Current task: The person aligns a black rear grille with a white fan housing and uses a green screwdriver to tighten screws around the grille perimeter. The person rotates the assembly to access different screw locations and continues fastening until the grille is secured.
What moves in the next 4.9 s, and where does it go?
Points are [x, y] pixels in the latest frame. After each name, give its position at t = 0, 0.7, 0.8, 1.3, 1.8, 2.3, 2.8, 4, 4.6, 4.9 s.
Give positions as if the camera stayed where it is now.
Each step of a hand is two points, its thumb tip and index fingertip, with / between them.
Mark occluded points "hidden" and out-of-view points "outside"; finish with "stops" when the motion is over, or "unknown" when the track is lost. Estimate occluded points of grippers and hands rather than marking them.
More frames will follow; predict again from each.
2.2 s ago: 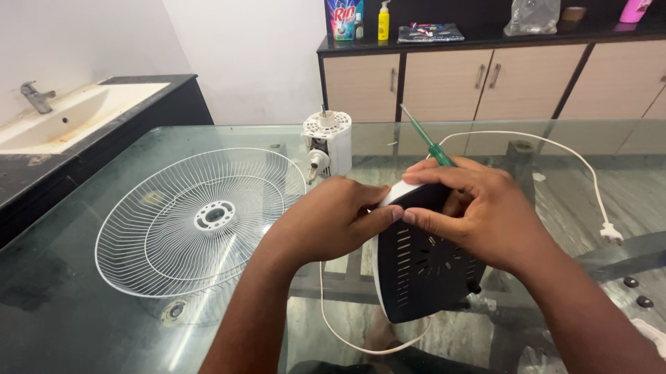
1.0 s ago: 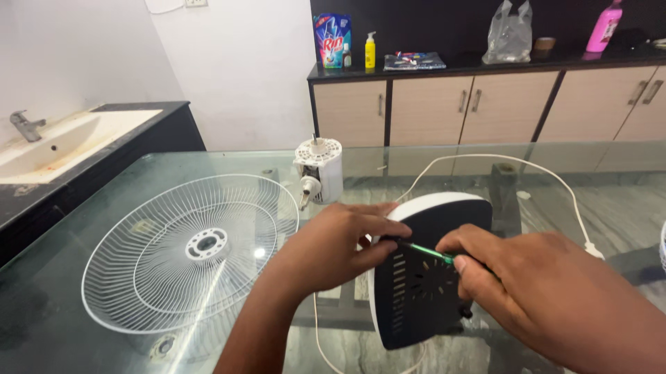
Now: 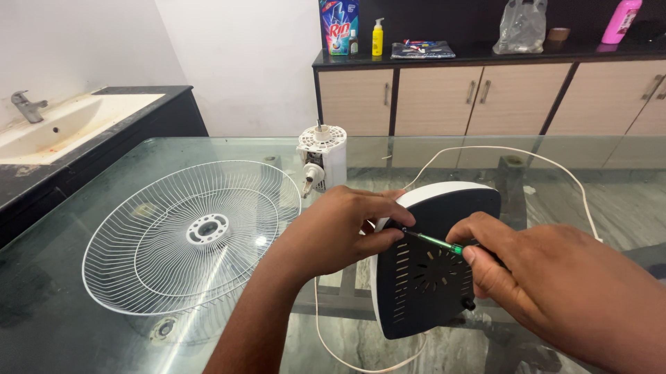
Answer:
black and white fan base: [433, 260] [431, 260] [430, 261] [429, 260] [427, 258] [426, 258] [418, 254] stops
green screwdriver: [453, 248] [452, 241] [450, 242] [449, 237] [446, 242] [435, 245] [412, 243] [414, 251] [421, 241] [423, 243]
left hand: [395, 241]/[407, 225] [393, 241]/[405, 226] [393, 240]/[405, 227] [392, 240]/[405, 223] [388, 241]/[400, 223] [385, 239]/[397, 222] [370, 241]/[378, 226] [369, 240]/[371, 224] [375, 239]/[379, 221] [375, 239]/[379, 221]
right hand: [469, 255]/[464, 245] [453, 258]/[474, 245] [458, 258]/[486, 257] [444, 252]/[470, 238] [451, 264]/[469, 238] [439, 257]/[456, 235] [416, 255]/[432, 249] [415, 265]/[433, 252] [428, 261]/[433, 237] [427, 261]/[435, 240]

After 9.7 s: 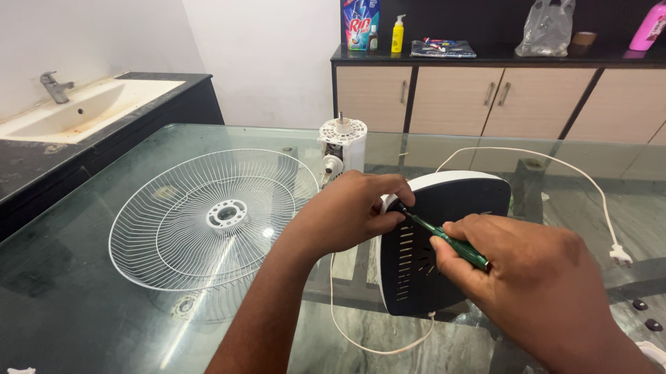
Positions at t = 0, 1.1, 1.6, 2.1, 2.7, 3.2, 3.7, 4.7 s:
right hand: [442, 253]/[456, 236] [447, 234]/[466, 234] [440, 234]/[455, 217] [452, 252]/[471, 242] [444, 250]/[464, 220] [447, 251]/[465, 238] [445, 240]/[456, 209] [447, 236]/[460, 225]

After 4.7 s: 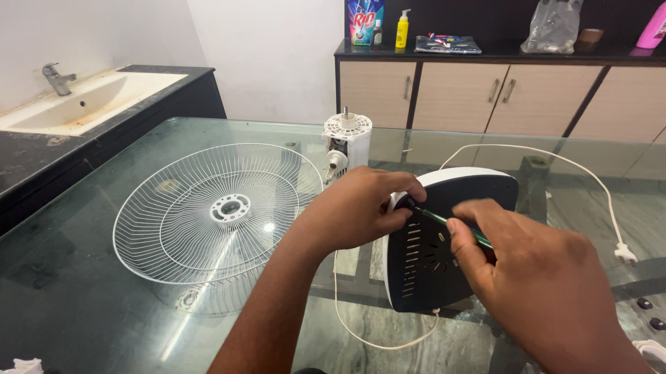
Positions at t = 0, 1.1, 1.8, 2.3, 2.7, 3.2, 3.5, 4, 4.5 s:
green screwdriver: [458, 228] [457, 229] [455, 221] [455, 229] [455, 223] [459, 228] [456, 221] [460, 223] [447, 210]
left hand: [402, 216]/[420, 198] [403, 220]/[416, 195] [436, 218]/[452, 173] [434, 220]/[450, 173] [435, 220]/[454, 174] [432, 222]/[451, 176] [433, 220]/[451, 175] stops
right hand: [454, 230]/[467, 220] [452, 238]/[461, 216] [450, 235]/[460, 219] [449, 240]/[471, 223] [445, 231]/[473, 236] [455, 244]/[479, 226] [450, 234]/[472, 225] [457, 238]/[476, 221] [453, 222]/[459, 212]

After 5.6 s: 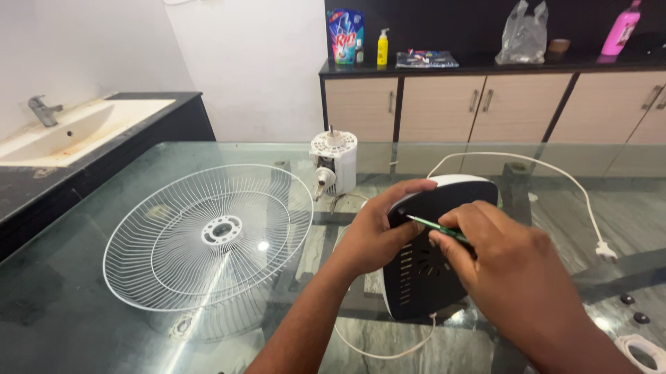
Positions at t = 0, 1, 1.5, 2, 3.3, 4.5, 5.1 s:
green screwdriver: [443, 229] [446, 234] [432, 231] [428, 231] [415, 229] [431, 235] [424, 232]
right hand: [433, 240]/[447, 224] [427, 232]/[435, 234] [425, 240]/[439, 228] [423, 234]/[436, 233] [422, 241]/[426, 231] [429, 246]/[426, 218] [424, 243]/[427, 224]

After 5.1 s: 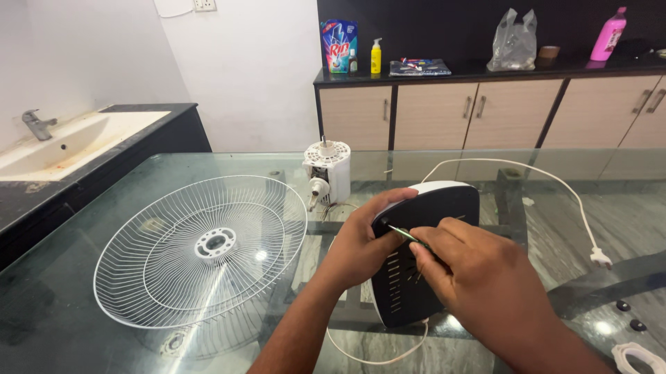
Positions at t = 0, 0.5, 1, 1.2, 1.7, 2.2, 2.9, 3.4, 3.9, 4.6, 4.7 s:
black and white fan base: [423, 253] [422, 253] [422, 253] [423, 254] [421, 254] [413, 262] [387, 257] [387, 258] [393, 254] [400, 254] [404, 256]
green screwdriver: [414, 240] [411, 236] [409, 238] [409, 238] [423, 242] [426, 245] [447, 213] [507, 187] [491, 203] [424, 237] [417, 242]
left hand: [407, 236]/[415, 193] [404, 237]/[415, 193] [404, 237]/[413, 194] [407, 236]/[415, 194] [400, 240]/[413, 194] [393, 238]/[400, 203] [353, 229]/[333, 217] [338, 230]/[326, 222] [332, 226]/[338, 200] [340, 218]/[357, 188] [343, 223]/[365, 190]
right hand: [414, 252]/[417, 232] [413, 242]/[415, 234] [411, 256]/[420, 242] [412, 252]/[418, 244] [411, 238]/[414, 234] [409, 244]/[421, 242] [459, 217]/[445, 202] [494, 200]/[493, 190] [466, 202]/[467, 196] [419, 252]/[409, 226] [418, 259]/[409, 235]

